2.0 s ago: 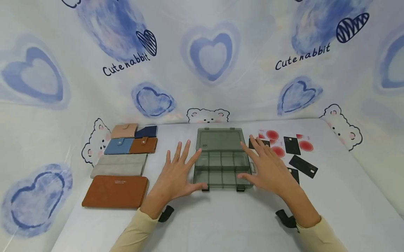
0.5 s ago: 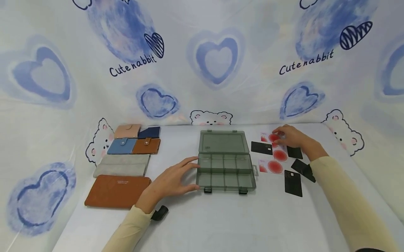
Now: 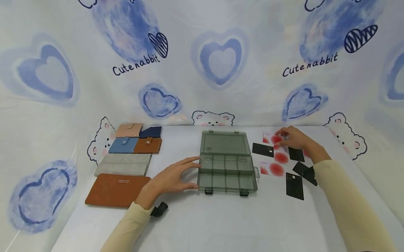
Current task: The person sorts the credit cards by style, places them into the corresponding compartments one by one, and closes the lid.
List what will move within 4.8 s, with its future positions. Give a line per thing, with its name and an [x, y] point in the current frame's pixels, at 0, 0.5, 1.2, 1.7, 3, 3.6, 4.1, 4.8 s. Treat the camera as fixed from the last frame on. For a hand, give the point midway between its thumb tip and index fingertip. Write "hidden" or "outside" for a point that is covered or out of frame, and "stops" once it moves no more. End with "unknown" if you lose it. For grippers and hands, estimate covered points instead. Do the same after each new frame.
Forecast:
white card with red circle: [273, 139] [272, 136] [242, 145] [222, 158] [212, 164] stops
right hand: [277, 140] [278, 132] [246, 141] [225, 155] [216, 164] [217, 165] [218, 163] [249, 145]

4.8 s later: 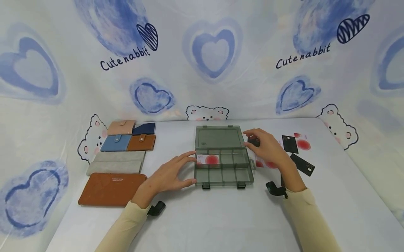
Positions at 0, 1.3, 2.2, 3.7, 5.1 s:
black chip card: [255, 141] [259, 143] [246, 141] [206, 175] [207, 176]
right hand: [244, 140] [262, 144] [251, 137] [210, 174] [232, 152]

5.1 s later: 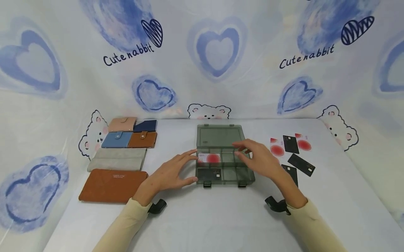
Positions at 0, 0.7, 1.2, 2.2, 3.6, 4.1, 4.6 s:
white card with red circle: [303, 142] [303, 142] [304, 142] [307, 141] [243, 142] [221, 154] [215, 156]
right hand: [234, 151] [297, 135] [308, 143] [314, 143] [249, 141] [225, 153] [218, 154]

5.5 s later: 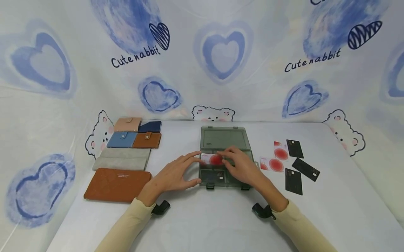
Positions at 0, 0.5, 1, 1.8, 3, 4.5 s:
black chip card: [295, 148] [295, 148] [295, 148] [293, 147] [299, 146] [248, 147]
right hand: [219, 159] [218, 162] [240, 148] [288, 148] [305, 150] [255, 146]

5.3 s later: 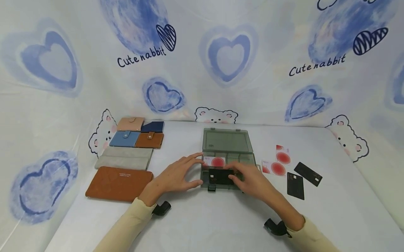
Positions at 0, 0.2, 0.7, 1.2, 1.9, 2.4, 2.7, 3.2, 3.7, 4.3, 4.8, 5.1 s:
black chip card: [222, 176] [219, 178] [215, 178] stops
black chip card: [308, 174] [308, 174] [308, 174] [308, 174] [308, 174] [308, 174] [308, 174] [308, 172] [309, 172] [310, 170] [287, 159] [261, 163]
right hand: [225, 175] [224, 178] [221, 180] [228, 177] [282, 165] [307, 172] [315, 178] [317, 179] [318, 178] [320, 172] [297, 161] [270, 163]

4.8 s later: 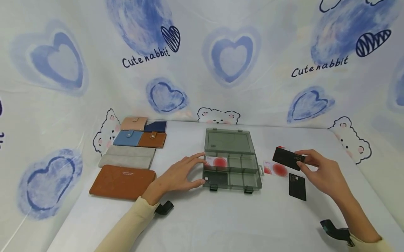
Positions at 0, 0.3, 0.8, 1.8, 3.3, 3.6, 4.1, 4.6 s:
black chip card: [288, 159] [263, 163] [228, 173] [217, 177] stops
white card with red circle: [282, 148] [282, 148] [282, 148] [282, 148] [282, 148] [284, 155] [287, 158] [291, 160]
right hand: [299, 161] [272, 163] [234, 173] [222, 182] [273, 148] [274, 151] [291, 157] [298, 163]

